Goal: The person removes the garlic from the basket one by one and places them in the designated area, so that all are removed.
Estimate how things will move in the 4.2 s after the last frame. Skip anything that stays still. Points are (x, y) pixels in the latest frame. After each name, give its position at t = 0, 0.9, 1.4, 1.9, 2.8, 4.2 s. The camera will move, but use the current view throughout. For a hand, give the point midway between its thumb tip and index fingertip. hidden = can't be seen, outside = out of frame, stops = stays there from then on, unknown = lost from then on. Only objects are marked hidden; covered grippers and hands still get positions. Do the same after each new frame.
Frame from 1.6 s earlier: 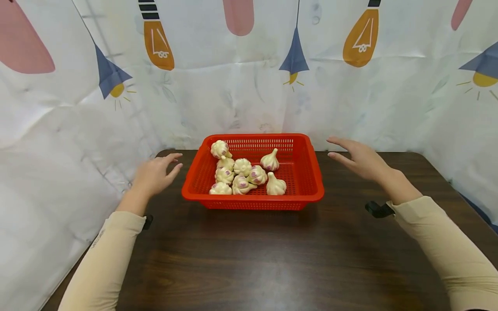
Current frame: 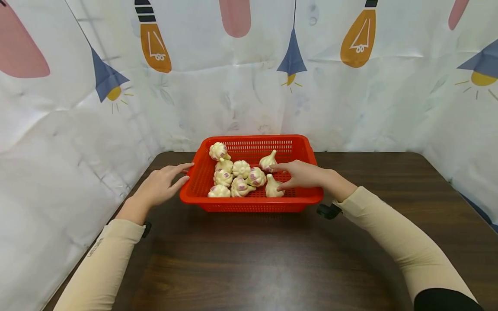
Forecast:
white garlic bulb: (273, 188) (274, 190) (274, 190) (274, 185) (287, 168) (330, 153)
right hand: (266, 181) (268, 193) (268, 193) (270, 190) (281, 171) (322, 154)

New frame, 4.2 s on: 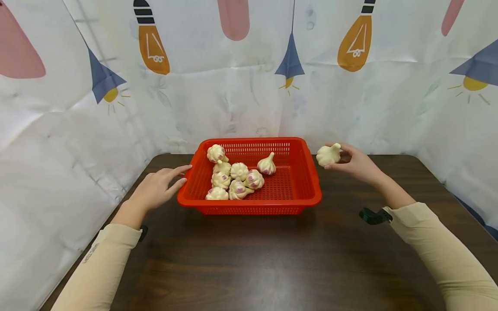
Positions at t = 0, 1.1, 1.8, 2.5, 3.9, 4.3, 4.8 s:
white garlic bulb: (328, 155) (358, 160) (364, 165) stops
right hand: (320, 156) (351, 159) (361, 164) (366, 162) (368, 164) (376, 164) (387, 153)

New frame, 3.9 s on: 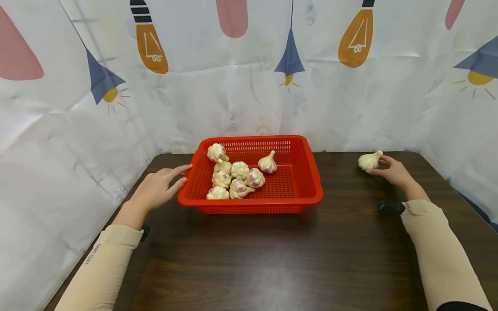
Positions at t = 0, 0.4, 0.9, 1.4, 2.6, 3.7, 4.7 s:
right hand: (370, 162) (379, 162) (389, 150) (374, 140) (312, 132) (267, 134) (260, 157)

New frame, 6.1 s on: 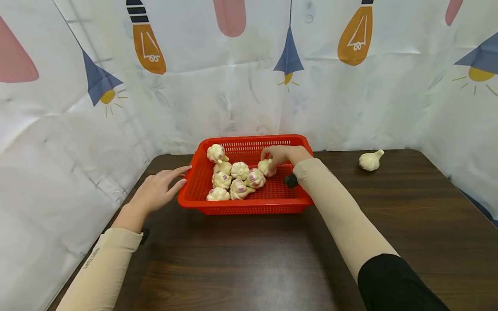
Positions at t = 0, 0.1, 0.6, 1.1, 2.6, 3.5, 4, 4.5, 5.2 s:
garlic bulb with purple streaks: (266, 167) (266, 167) (269, 164) (274, 160) (297, 145) (336, 144) (362, 149) (383, 154) (399, 157)
right hand: (257, 168) (256, 168) (259, 165) (264, 161) (289, 145) (331, 143) (357, 146) (379, 150) (397, 152)

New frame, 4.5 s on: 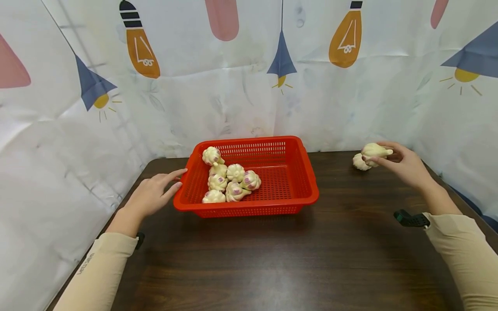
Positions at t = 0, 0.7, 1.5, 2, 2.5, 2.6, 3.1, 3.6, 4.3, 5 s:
garlic bulb with purple streaks: (374, 154) (390, 156) (385, 161) stops
right hand: (371, 150) (388, 152) (385, 156) (386, 156) (384, 158) (385, 159) (389, 161) (394, 150) (379, 140) (345, 136)

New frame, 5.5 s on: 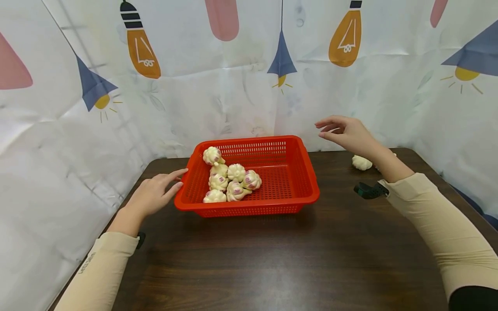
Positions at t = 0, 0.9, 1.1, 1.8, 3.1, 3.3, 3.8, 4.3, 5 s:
garlic bulb with purple patches: (251, 181) (251, 181) (251, 181) (251, 181) (253, 179) (255, 175) (258, 173) (258, 172) (263, 167)
right hand: (313, 130) (264, 118) (252, 122) (238, 151) (239, 180) (242, 176) (246, 173) (246, 174) (253, 169)

